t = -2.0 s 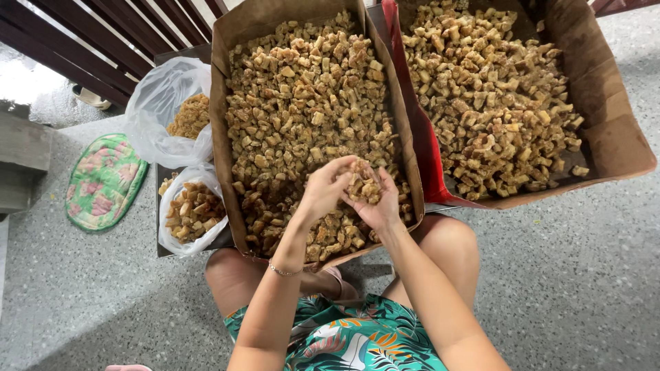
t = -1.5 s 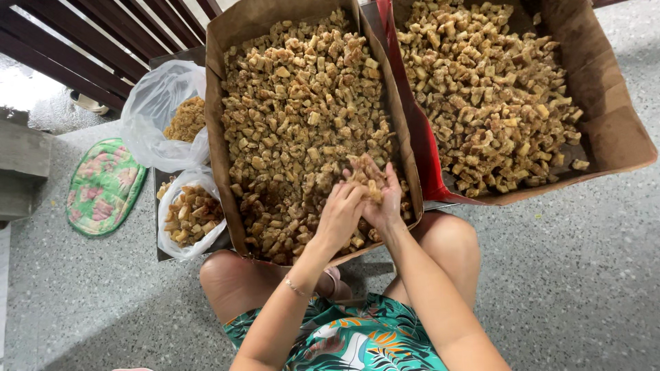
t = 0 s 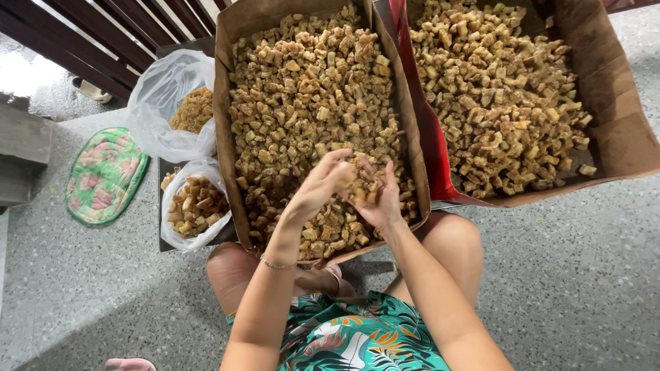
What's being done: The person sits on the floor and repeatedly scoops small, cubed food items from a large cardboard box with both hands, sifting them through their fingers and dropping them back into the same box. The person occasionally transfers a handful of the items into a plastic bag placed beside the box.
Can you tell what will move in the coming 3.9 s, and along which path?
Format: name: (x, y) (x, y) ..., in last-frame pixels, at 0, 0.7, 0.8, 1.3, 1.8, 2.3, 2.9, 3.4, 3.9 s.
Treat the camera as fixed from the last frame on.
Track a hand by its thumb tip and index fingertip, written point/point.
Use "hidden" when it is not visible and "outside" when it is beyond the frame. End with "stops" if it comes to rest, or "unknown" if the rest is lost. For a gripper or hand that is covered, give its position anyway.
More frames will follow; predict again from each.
handful of golden fried cubes: (365, 183) (369, 190) (370, 187) (371, 182) (523, 65) hidden hidden hidden hidden
left hand: (342, 165)/(347, 156) (373, 166)/(377, 154) (369, 165)/(374, 154) (330, 201)/(320, 180) (338, 227)/(323, 202) (340, 237)/(329, 216) (345, 166)/(354, 166) (351, 172)/(358, 159) (327, 180)/(323, 169)
right hand: (392, 162)/(358, 157) (394, 161)/(356, 166) (394, 158)/(356, 163) (394, 157)/(372, 157) (587, 63)/(547, 71) (413, 140)/(410, 143) (376, 163)/(348, 167) (387, 157)/(349, 157) (388, 157)/(353, 153)

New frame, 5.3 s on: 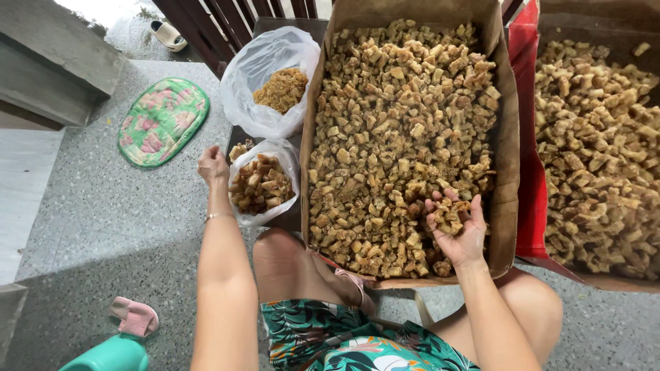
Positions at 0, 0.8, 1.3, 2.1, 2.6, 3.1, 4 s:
handful of golden fried cubes: (450, 214) (391, 186) (399, 185) (426, 182) (407, 182) stops
left hand: (218, 146)/(216, 142) (372, 177)/(373, 167) (372, 170)/(370, 157) (385, 192)/(382, 169) (339, 170)/(344, 176) (408, 154)/(417, 156) (368, 216)/(365, 195)
right hand: (479, 196)/(448, 190) (424, 162)/(387, 155) (427, 162)/(396, 156) (461, 164)/(433, 159) (437, 163)/(407, 154) (429, 164)/(396, 158) (433, 164)/(408, 157)

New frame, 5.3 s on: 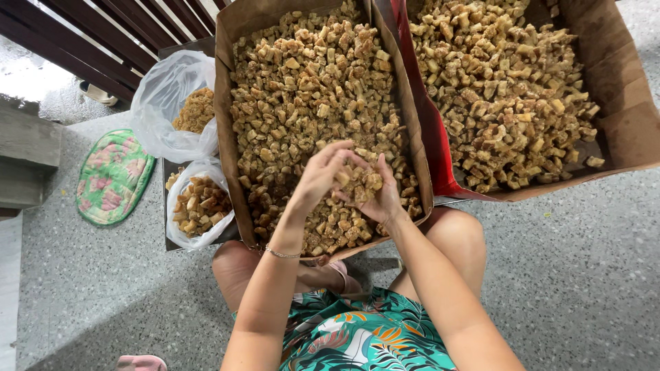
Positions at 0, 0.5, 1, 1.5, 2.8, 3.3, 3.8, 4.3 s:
handful of golden fried cubes: (360, 184) (359, 183) (362, 181) (366, 178) (380, 170) (382, 168) (541, 94) hidden
left hand: (343, 153)/(351, 144) (335, 152)/(350, 147) (351, 148)/(362, 142) (347, 175)/(352, 163) (371, 175)/(378, 155) (346, 180)/(343, 162) (364, 213)/(348, 186) (337, 209)/(325, 191)
right hand: (385, 154)/(349, 156) (384, 153)/(348, 157) (375, 161)/(351, 157) (377, 161)/(359, 157) (398, 155)/(381, 146) (399, 151)/(385, 144) (590, 80)/(548, 78) (421, 128)/(416, 128)

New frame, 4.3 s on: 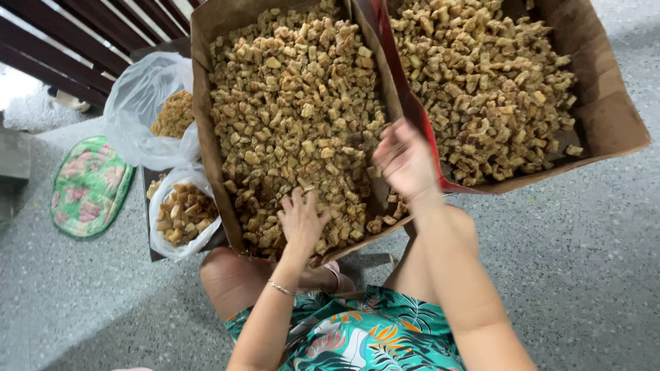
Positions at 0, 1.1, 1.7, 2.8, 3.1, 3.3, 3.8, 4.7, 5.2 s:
handful of golden fried cubes: hidden (354, 182) (354, 184) (346, 179) (355, 190) (358, 188) (351, 189) (350, 184) (346, 194)
left hand: (327, 211)/(312, 193) (299, 208)/(280, 190) (317, 202)/(311, 192) (323, 156)/(342, 155) (324, 167)/(331, 164) (354, 206)/(349, 192) (339, 188)/(332, 174) (337, 169)/(345, 158) (330, 169)/(325, 161)
right hand: (405, 125)/(400, 126) (368, 163)/(347, 156) (359, 169)/(343, 157) (364, 163)/(341, 164) (371, 161)/(344, 162) (374, 161)/(349, 159) (366, 162)/(343, 167) (361, 164)/(343, 168) (345, 177)/(339, 177)

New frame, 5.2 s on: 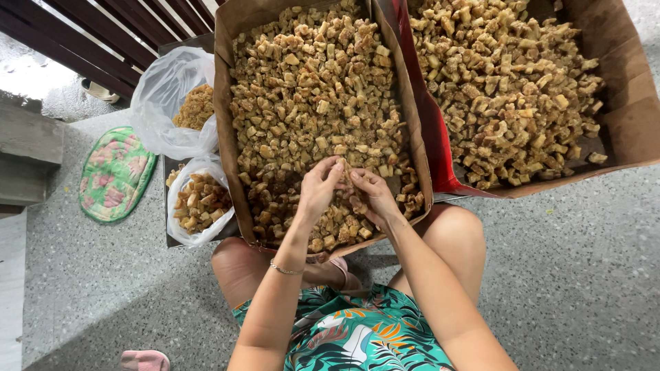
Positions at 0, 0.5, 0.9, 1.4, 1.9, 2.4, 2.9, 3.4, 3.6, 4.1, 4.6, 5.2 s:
handful of golden fried cubes: (355, 191) (353, 191) (351, 193) (365, 182) (359, 187) (352, 194) (369, 182) (375, 176) (371, 180) (364, 183) (362, 181) (505, 105)
left hand: (341, 165)/(336, 157) (328, 157)/(337, 158) (337, 167)/(343, 167) (358, 177)/(357, 168) (340, 176)/(341, 161) (337, 177)/(341, 167) (330, 174)/(333, 160) (320, 212)/(322, 199) (314, 194)/(322, 189) (353, 164)/(364, 157) (340, 159)/(346, 141) (274, 189)/(250, 168)
right hand: (355, 174)/(349, 173) (348, 180)/(343, 176) (349, 178)/(343, 171) (377, 164)/(360, 157) (371, 163)/(357, 163) (352, 176)/(344, 174) (381, 158)/(366, 155) (395, 156)/(375, 152) (392, 156)/(369, 152) (386, 157)/(355, 155) (387, 158)/(356, 154) (539, 77)/(516, 83)

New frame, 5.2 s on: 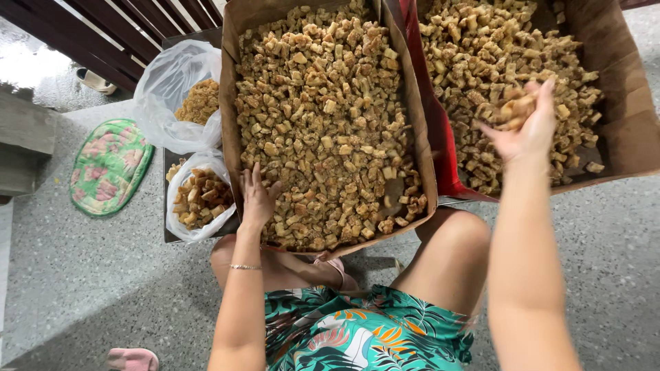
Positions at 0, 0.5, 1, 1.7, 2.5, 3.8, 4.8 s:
handful of golden fried cubes: hidden hidden hidden (361, 175) (370, 177) (388, 175) (393, 174)
left hand: (280, 186)/(256, 164) (295, 188)/(267, 170) (342, 198)/(336, 174) (342, 154)/(353, 154) (350, 160)/(361, 154) (388, 195)/(384, 181) (345, 182)/(350, 166)
right hand: (551, 84)/(527, 89) (411, 136)/(408, 136) (375, 169)/(369, 169) (393, 158)/(362, 158) (398, 156)/(364, 152) (406, 161)/(381, 164) (413, 149)/(392, 147)

